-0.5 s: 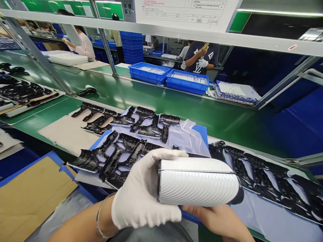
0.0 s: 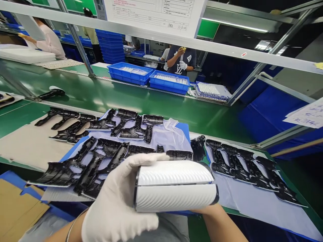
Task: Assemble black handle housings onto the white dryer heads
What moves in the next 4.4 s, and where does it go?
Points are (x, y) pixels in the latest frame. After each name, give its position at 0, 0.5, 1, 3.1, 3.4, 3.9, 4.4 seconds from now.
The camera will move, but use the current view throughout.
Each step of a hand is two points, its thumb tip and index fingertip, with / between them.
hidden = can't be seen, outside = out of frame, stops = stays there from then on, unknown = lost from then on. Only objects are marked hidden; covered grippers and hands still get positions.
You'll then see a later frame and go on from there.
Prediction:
white and black dryer housing: (176, 186) (184, 194) (188, 198) (157, 164) (172, 140) (190, 112) (182, 113)
left hand: (163, 227)/(155, 163) (167, 223)/(164, 167) (174, 239)/(168, 168) (148, 144)/(163, 152) (146, 139)/(169, 151) unknown

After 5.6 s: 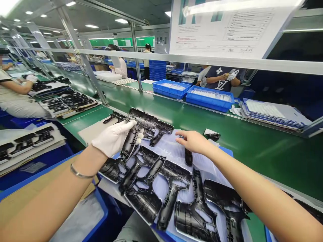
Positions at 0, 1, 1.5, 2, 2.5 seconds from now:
white and black dryer half shell: (130, 138) (137, 144) (164, 179) outside outside
white and black dryer half shell: (150, 126) (180, 129) (208, 174) outside outside
left hand: (136, 123)/(138, 125) (136, 157)/(131, 149) unknown
right hand: (176, 139)/(175, 135) (185, 153)/(187, 141) unknown

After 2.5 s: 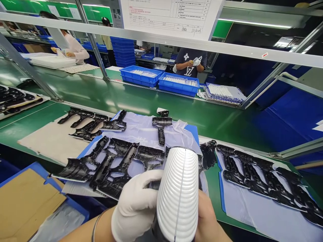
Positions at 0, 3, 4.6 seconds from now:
white and black dryer half shell: (169, 195) (163, 176) (178, 197)
white and black dryer half shell: (188, 195) (166, 160) (178, 219)
left hand: (176, 191)/(181, 180) (148, 208)/(145, 157) (161, 238)/(161, 173)
right hand: (176, 203)/(169, 202) (164, 218)/(159, 200) (170, 183)/(161, 169)

